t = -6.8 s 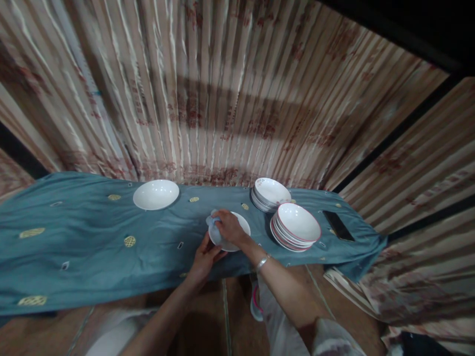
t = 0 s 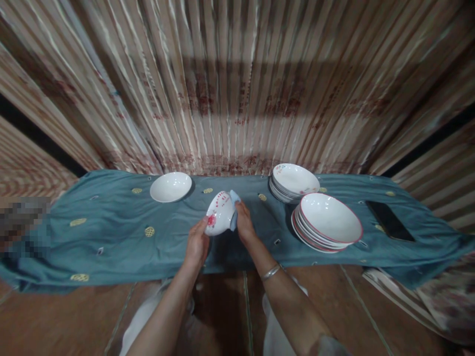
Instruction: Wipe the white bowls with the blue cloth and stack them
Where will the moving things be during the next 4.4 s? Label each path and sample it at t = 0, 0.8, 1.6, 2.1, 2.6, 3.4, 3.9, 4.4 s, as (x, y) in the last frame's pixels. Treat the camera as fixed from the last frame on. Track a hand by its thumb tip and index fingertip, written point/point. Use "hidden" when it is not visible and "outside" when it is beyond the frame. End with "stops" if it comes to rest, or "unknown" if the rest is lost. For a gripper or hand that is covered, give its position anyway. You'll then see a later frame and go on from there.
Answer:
white bowl with red flowers: (220, 214) (204, 213) (210, 212) (211, 212) (222, 213) (223, 218) (218, 213) (211, 212)
blue cloth: (235, 209) (220, 218) (225, 222) (216, 226) (214, 217) (238, 216) (232, 223) (222, 230)
left hand: (209, 215)/(214, 217) (190, 212)/(197, 202) (199, 211)/(206, 202) (199, 209)/(206, 207) (209, 216)/(216, 218) (209, 216)/(214, 217) (202, 211)/(211, 203) (196, 210)/(206, 202)
right hand: (236, 200)/(229, 196) (220, 218)/(222, 207) (225, 214)/(224, 202) (224, 226)/(217, 211) (214, 226)/(210, 207) (240, 197)/(232, 197) (238, 207)/(223, 206) (228, 217)/(225, 209)

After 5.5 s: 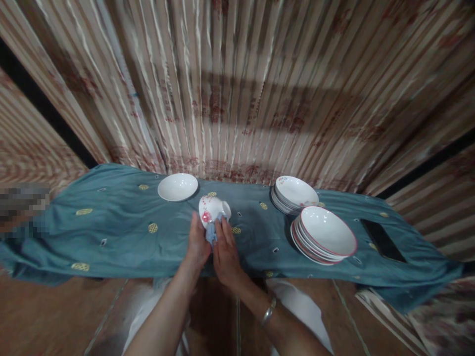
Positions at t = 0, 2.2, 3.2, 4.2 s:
white bowl with red flowers: (214, 212) (208, 219) (205, 220) (210, 220)
blue cloth: (213, 229) (220, 229) (222, 239) (226, 210)
left hand: (196, 213)/(212, 206) (195, 215)/(207, 207) (195, 217)/(204, 207) (211, 226)/(208, 217)
right hand: (216, 242)/(217, 221) (227, 222)/(226, 213) (228, 231)/(226, 219) (229, 219)/(226, 210)

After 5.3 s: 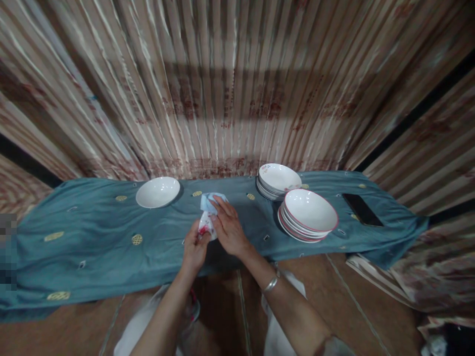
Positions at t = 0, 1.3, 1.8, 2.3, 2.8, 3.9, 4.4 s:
white bowl with red flowers: (211, 222) (198, 218) (205, 219) (214, 220) (214, 220) (224, 220) (228, 218)
blue cloth: (211, 203) (214, 229) (207, 224) (214, 208) (230, 202) (245, 232) (246, 232)
left hand: (212, 229)/(211, 224) (180, 218)/(187, 209) unknown
right hand: (214, 217)/(208, 201) (206, 249)/(215, 224) (207, 248)/(194, 234) (213, 225)/(210, 207) (229, 203)/(226, 201) (238, 203)/(229, 205) (239, 205)/(232, 211)

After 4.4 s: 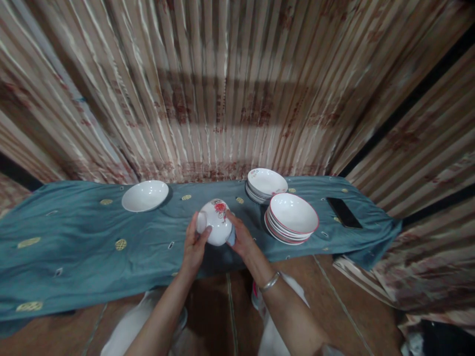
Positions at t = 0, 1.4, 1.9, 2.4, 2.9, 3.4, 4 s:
white bowl with red flowers: (215, 222) (194, 229) (205, 235) (211, 239) (206, 238) (211, 239) (209, 231)
blue cloth: (232, 235) (208, 243) (216, 217) (197, 224) (200, 251) (209, 234) (207, 238)
left hand: (210, 229)/(197, 215) (177, 226)/(188, 216) (195, 227)/(199, 220) (201, 235)/(207, 227) (198, 231)/(204, 231) (200, 229)/(207, 227) (196, 221)/(205, 221)
right hand: (225, 209)/(219, 215) (209, 248)/(208, 257) (222, 221)/(214, 220) (199, 242)/(196, 220) (204, 261)/(206, 267) (214, 240)/(211, 242) (201, 253)/(214, 252)

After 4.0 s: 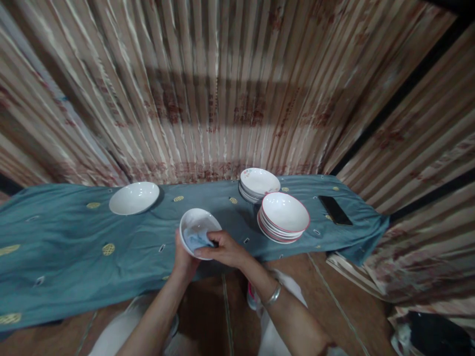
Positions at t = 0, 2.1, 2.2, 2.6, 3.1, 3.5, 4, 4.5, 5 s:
white bowl with red flowers: (200, 233) (289, 205) (289, 206) (285, 208) (288, 212) stops
blue cloth: (197, 240) (323, 225) (324, 224) (319, 224) (282, 237) (248, 249) (183, 244) (177, 243) (217, 220)
plain white bowl: (134, 198) (134, 198) (134, 198) (134, 198) (134, 198) (134, 198) (134, 198) (134, 201) (182, 215)
left hand: (188, 223)/(197, 222) (266, 204)/(266, 197) (266, 205)/(266, 198) (266, 208)/(265, 201) (261, 209)/(253, 198) (201, 218)/(199, 212) (145, 218)/(144, 216) (145, 216)/(135, 207) (178, 232)/(173, 220)
right hand: (191, 256)/(205, 254) (307, 199)/(314, 211) (306, 200)/(315, 212) (305, 205)/(309, 215) (312, 200)/(319, 209) (234, 227)/(239, 240) (174, 226)/(176, 234) (169, 225)/(170, 234) (225, 202)/(214, 206)

